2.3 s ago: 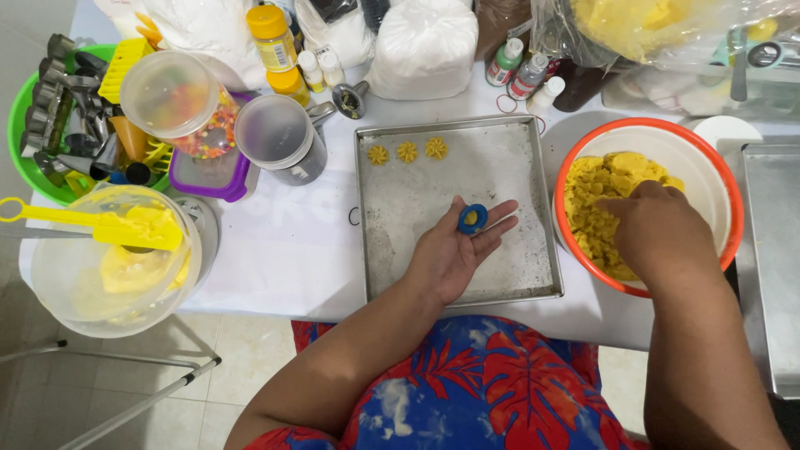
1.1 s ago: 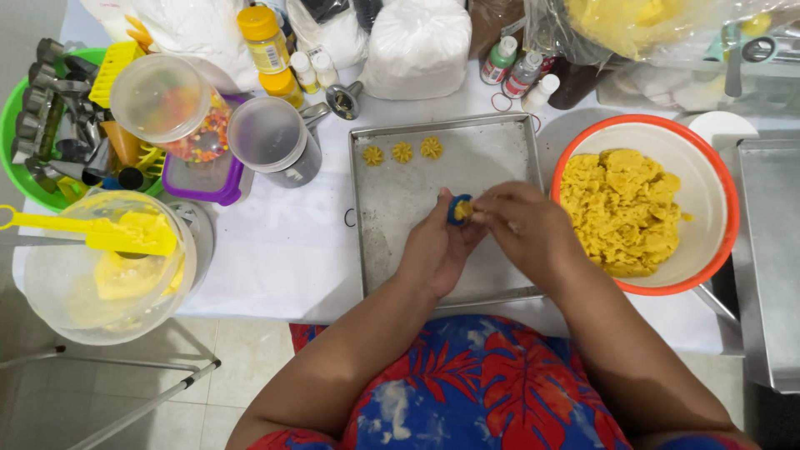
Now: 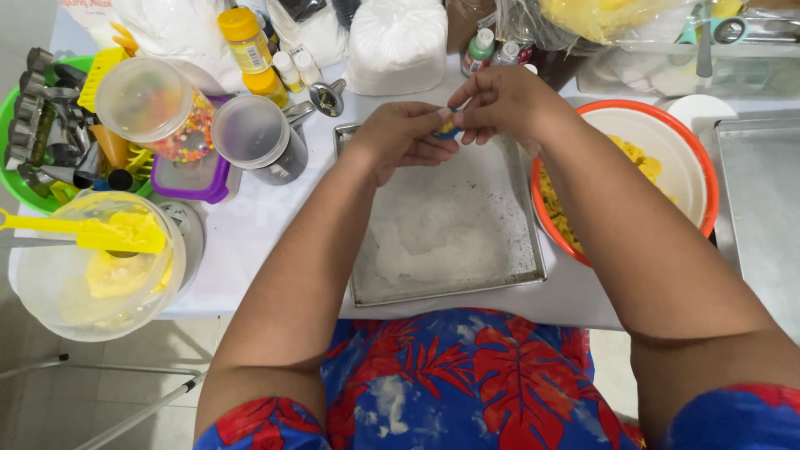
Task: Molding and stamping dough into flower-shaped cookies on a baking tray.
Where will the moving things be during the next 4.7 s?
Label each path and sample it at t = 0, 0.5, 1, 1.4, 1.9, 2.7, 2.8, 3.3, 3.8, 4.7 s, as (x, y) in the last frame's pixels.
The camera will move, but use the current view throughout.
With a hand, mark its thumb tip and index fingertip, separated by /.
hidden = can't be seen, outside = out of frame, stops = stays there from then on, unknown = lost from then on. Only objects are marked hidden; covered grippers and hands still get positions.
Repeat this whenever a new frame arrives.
left hand: (446, 110)/(457, 119) (450, 115)/(453, 116) (451, 121)/(454, 118) (451, 120)/(455, 116) (443, 98)/(453, 124) (439, 117)/(448, 121) (440, 116)/(448, 121) (439, 119)/(451, 124) stops

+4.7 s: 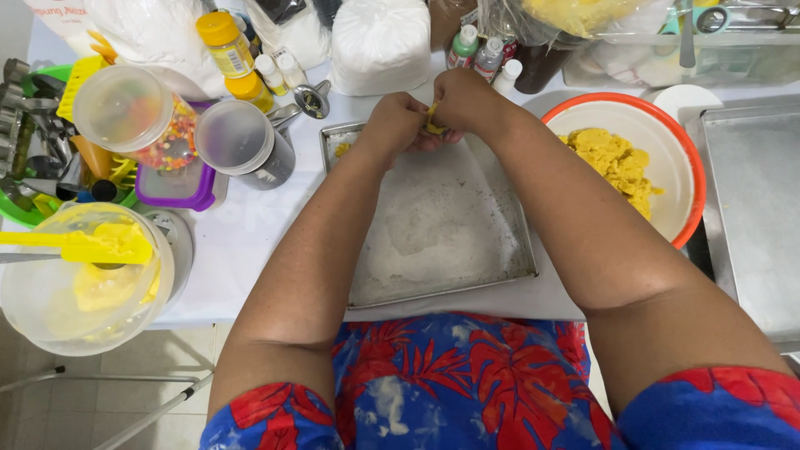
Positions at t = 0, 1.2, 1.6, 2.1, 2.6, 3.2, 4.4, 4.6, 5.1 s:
blue plastic cookie nozzle: (432, 122) (430, 127) (437, 125) (436, 123) (461, 94) (515, 193) (410, 212) (405, 208) (398, 198)
left hand: (423, 120)/(431, 118) (386, 105)/(397, 101) (387, 117)/(395, 115) (389, 127)/(401, 123) (407, 154)/(423, 140) (480, 197)/(491, 199) (394, 193)/(415, 188) (386, 189)/(409, 183) (377, 185)/(399, 180)
right hand: (447, 115)/(443, 108) (450, 120)/(444, 119) (446, 124)/(452, 114) (440, 124)/(449, 113) (474, 92)/(479, 84) (531, 203)/(534, 181) (466, 144)/(456, 141) (441, 143)/(432, 127) (447, 142)/(445, 128)

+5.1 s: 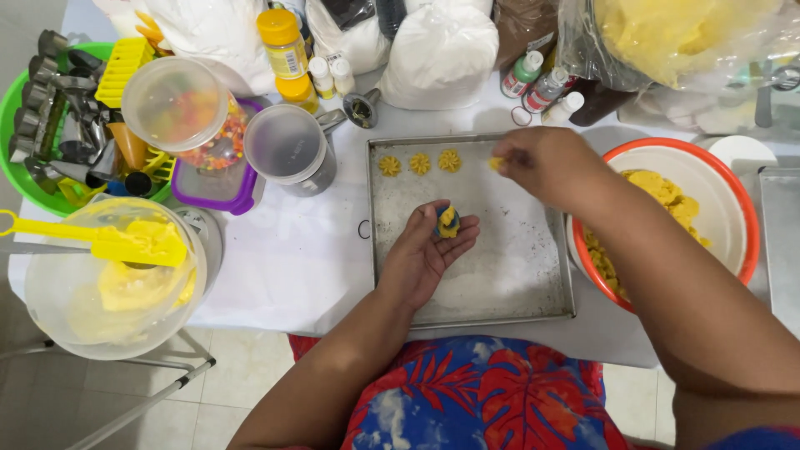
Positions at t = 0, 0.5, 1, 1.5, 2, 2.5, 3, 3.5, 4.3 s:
blue plastic cookie nozzle: (446, 222) (477, 224) (488, 233) (497, 233) (494, 228) (507, 239) (519, 236) (523, 233) (634, 233)
left hand: (427, 208)/(447, 204) (461, 215)/(476, 213) (477, 218)/(492, 217) (485, 217)/(497, 217) (482, 212)/(492, 215) (501, 228)/(511, 224) (516, 219)/(522, 205) (531, 230)/(539, 208) (653, 238)/(649, 232)
right hand: (504, 171)/(501, 157) (521, 256)/(517, 203) (509, 234)/(498, 226) (512, 238)/(505, 234) (648, 221)/(640, 206) (524, 239)/(530, 228) (658, 233)/(632, 209) (528, 250)/(539, 231) (652, 238)/(655, 252)

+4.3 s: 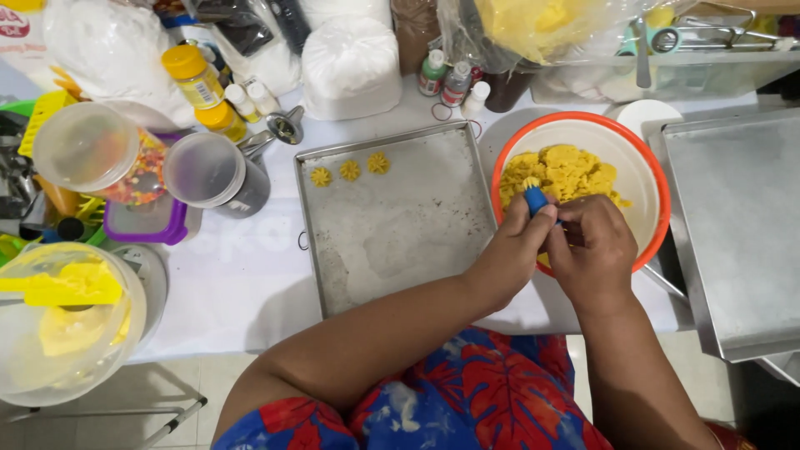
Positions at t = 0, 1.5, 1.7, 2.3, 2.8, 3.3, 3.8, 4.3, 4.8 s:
blue plastic cookie nozzle: (539, 204) (561, 202) (560, 201) (560, 204) (557, 204) (556, 202) (558, 195) (562, 198) (557, 202)
left hand: (552, 206)/(555, 201) (569, 194)/(574, 196) (568, 195)/(573, 198) (557, 182)/(569, 188) (560, 193)/(567, 191) (561, 198)/(563, 205) (558, 175)/(564, 181) (563, 183)/(578, 184) (553, 184)/(568, 186)
right hand: (555, 206)/(559, 219) (574, 194)/(581, 207) (572, 192)/(580, 206) (565, 216)/(569, 196) (569, 215)/(573, 208) (566, 197)/(576, 208) (575, 198)/(575, 192) (568, 209)/(562, 204) (586, 218)/(560, 216)

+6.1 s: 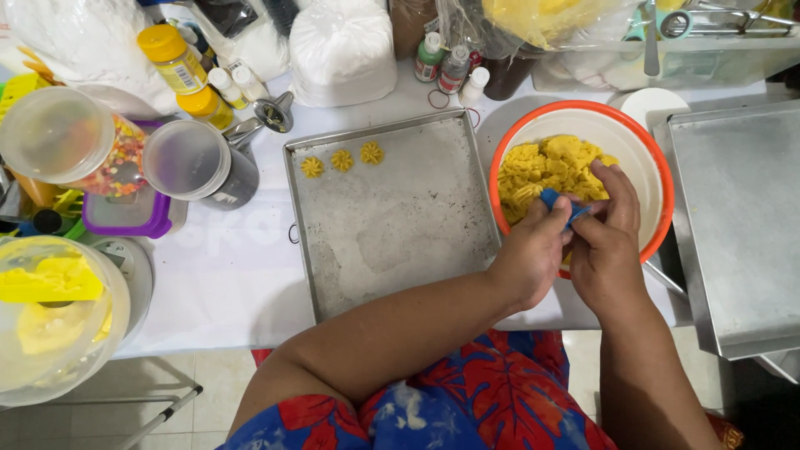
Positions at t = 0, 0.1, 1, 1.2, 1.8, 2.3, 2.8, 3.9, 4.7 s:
blue plastic cookie nozzle: (560, 206) (560, 206) (555, 196) (564, 198) (549, 209) (549, 188) (547, 191) (562, 198) (551, 198)
left hand: (572, 188)/(582, 187) (572, 189)/(582, 189) (568, 181)/(578, 183) (577, 199)/(581, 196) (568, 220)/(563, 196) (560, 185)/(562, 183) (537, 168)/(564, 173) (575, 193)/(580, 173) (561, 210)/(563, 186)
right hand: (571, 211)/(557, 220) (572, 214)/(559, 222) (575, 215)/(551, 213) (628, 206)/(606, 212) (585, 198)/(584, 195) (629, 192)/(616, 162) (567, 221)/(549, 194) (557, 218)/(544, 190) (560, 208)/(581, 181)

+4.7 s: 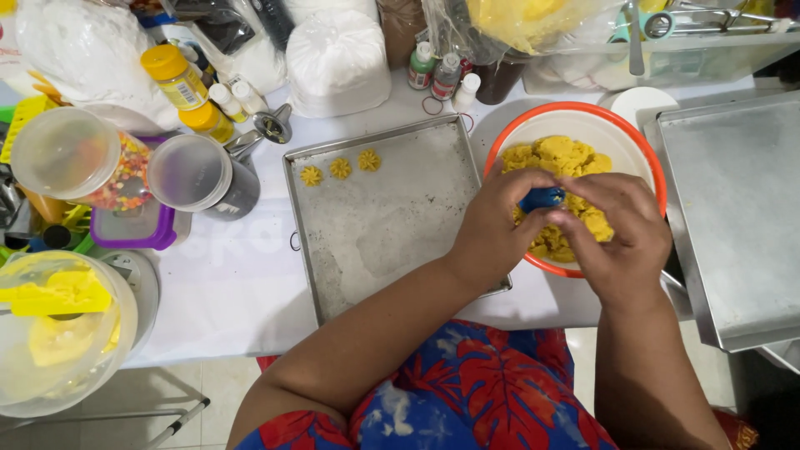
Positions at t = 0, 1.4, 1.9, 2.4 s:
left hand: (553, 210)/(554, 186) (533, 179)/(554, 181) (534, 173)/(529, 174) (551, 184)/(542, 178)
right hand: (552, 208)/(570, 181) (620, 218)/(578, 191) (558, 210)/(542, 202) (553, 209)/(570, 187)

